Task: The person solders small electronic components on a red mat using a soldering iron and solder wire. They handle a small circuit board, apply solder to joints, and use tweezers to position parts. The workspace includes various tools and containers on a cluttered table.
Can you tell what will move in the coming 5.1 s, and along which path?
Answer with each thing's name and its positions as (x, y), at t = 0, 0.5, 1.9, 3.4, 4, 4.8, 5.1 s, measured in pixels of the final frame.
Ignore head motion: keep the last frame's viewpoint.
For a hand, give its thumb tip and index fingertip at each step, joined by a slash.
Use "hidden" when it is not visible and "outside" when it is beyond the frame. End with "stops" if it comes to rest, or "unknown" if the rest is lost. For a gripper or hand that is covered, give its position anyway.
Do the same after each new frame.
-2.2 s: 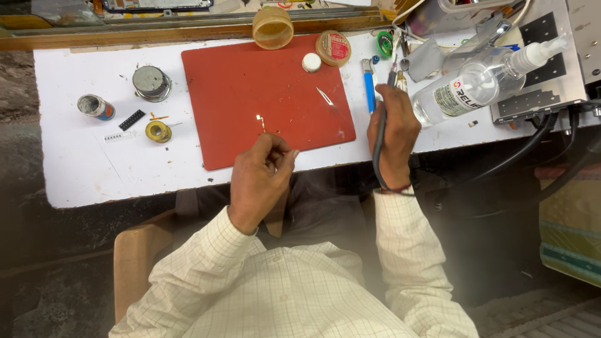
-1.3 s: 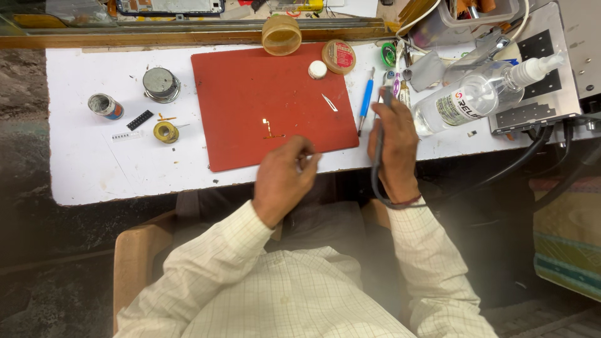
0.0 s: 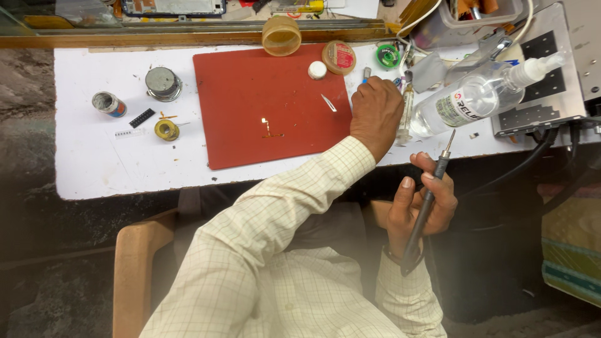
black soldering iron: (429, 195) (340, 213) (359, 194) (320, 183) stops
curved metal tweezers: hidden (285, 192) (264, 103) stops
left hand: (381, 102)/(380, 96) (281, 187)/(277, 188) (271, 104)/(274, 96) (275, 107)/(276, 101) stops
right hand: (408, 176)/(427, 175) (309, 197)/(327, 197) (336, 178)/(348, 173) (302, 169)/(304, 157) stops

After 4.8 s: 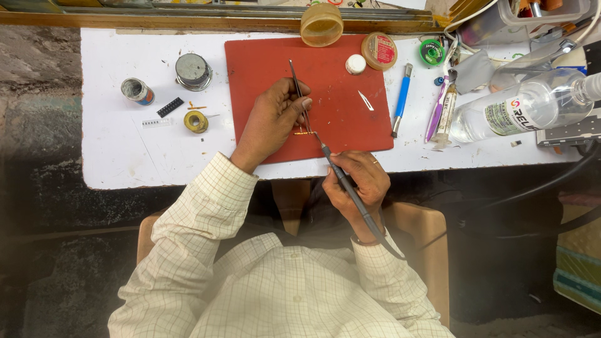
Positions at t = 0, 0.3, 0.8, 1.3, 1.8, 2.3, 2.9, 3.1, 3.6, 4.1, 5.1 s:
black soldering iron: (348, 185) (350, 186) (350, 186) (347, 185) (370, 183) (376, 189) (364, 189) (366, 192) (379, 178) (364, 149) (352, 126)
curved metal tweezers: (300, 95) (300, 95) (300, 95) (300, 95) (290, 92) (296, 114) (304, 123) (304, 124) (301, 119) (299, 114) (278, 108)
small orange flex circuit: (303, 132) (303, 132) (303, 132) (303, 132) (303, 132) (304, 132) (313, 137) (313, 137) (319, 138) (323, 138) (304, 110)
left hand: (309, 100)/(309, 95) (309, 100)/(309, 95) (309, 100)/(308, 96) (309, 100)/(309, 96) (296, 90)/(302, 89) (311, 135)/(302, 111) (306, 134)/(295, 133) (307, 136)/(296, 132) (309, 136)/(299, 139) (315, 135)/(302, 131) (301, 111)/(301, 116)
right hand: (332, 169)/(334, 156) (331, 169)/(335, 155) (332, 169)/(336, 156) (331, 169)/(334, 156) (353, 167)/(360, 157) (358, 172)/(365, 163) (347, 175)/(353, 165) (348, 176)/(353, 165) (363, 161)/(364, 144) (328, 134)/(340, 124) (321, 114)/(330, 102)

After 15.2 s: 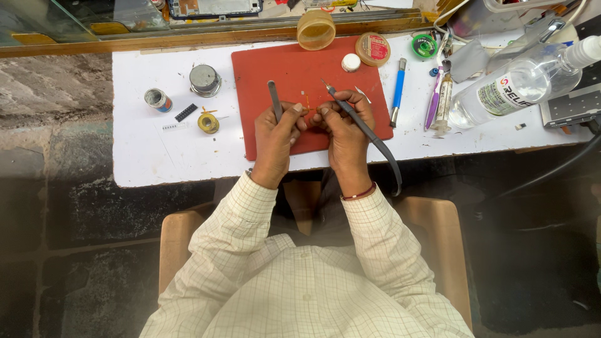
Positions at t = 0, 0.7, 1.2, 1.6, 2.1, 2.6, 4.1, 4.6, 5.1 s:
black soldering iron: (359, 120) (360, 118) (355, 119) (354, 116) (356, 117) (368, 123) (377, 170) (376, 171) (375, 161)
curved metal tweezers: (277, 106) (275, 105) (284, 110) (280, 105) (282, 109) (286, 112) (255, 94) stops
small orange flex circuit: (309, 107) (309, 107) (305, 107) (301, 103) (302, 107) (305, 110) (320, 130) (324, 127) (324, 128)
left hand: (297, 106)/(302, 114) (295, 105)/(300, 113) (309, 111)/(307, 115) (304, 111)/(305, 111) (306, 115)/(307, 117) (311, 117)/(307, 123) (316, 128)/(305, 128) stops
right hand: (326, 108)/(335, 95) (327, 109)/(337, 95) (323, 110)/(333, 97) (322, 110)/(329, 97) (322, 113)/(330, 100) (339, 112)/(338, 103) (354, 158)/(361, 149) (354, 152)/(361, 149) (353, 145)/(357, 142)

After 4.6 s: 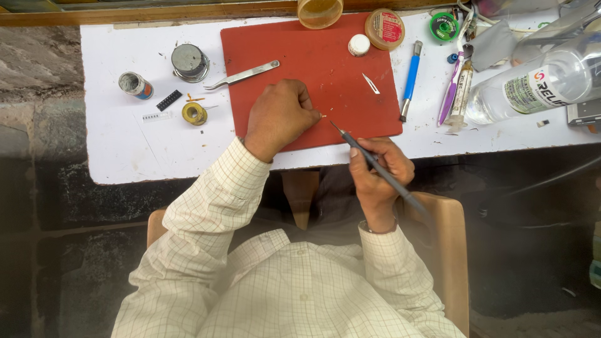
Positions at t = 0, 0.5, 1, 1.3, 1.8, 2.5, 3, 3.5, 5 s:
black soldering iron: (379, 168) (379, 157) (379, 156) (378, 155) (378, 154) (378, 156) (382, 158) (389, 158) (391, 161)
right hand: (356, 145)/(364, 142) (354, 138)/(360, 134) (354, 137)/(358, 133) (355, 136)/(358, 132) (355, 137)/(358, 133) (353, 136)/(357, 132) (357, 136)/(362, 134) (368, 138)/(372, 136) (368, 139)/(373, 137)

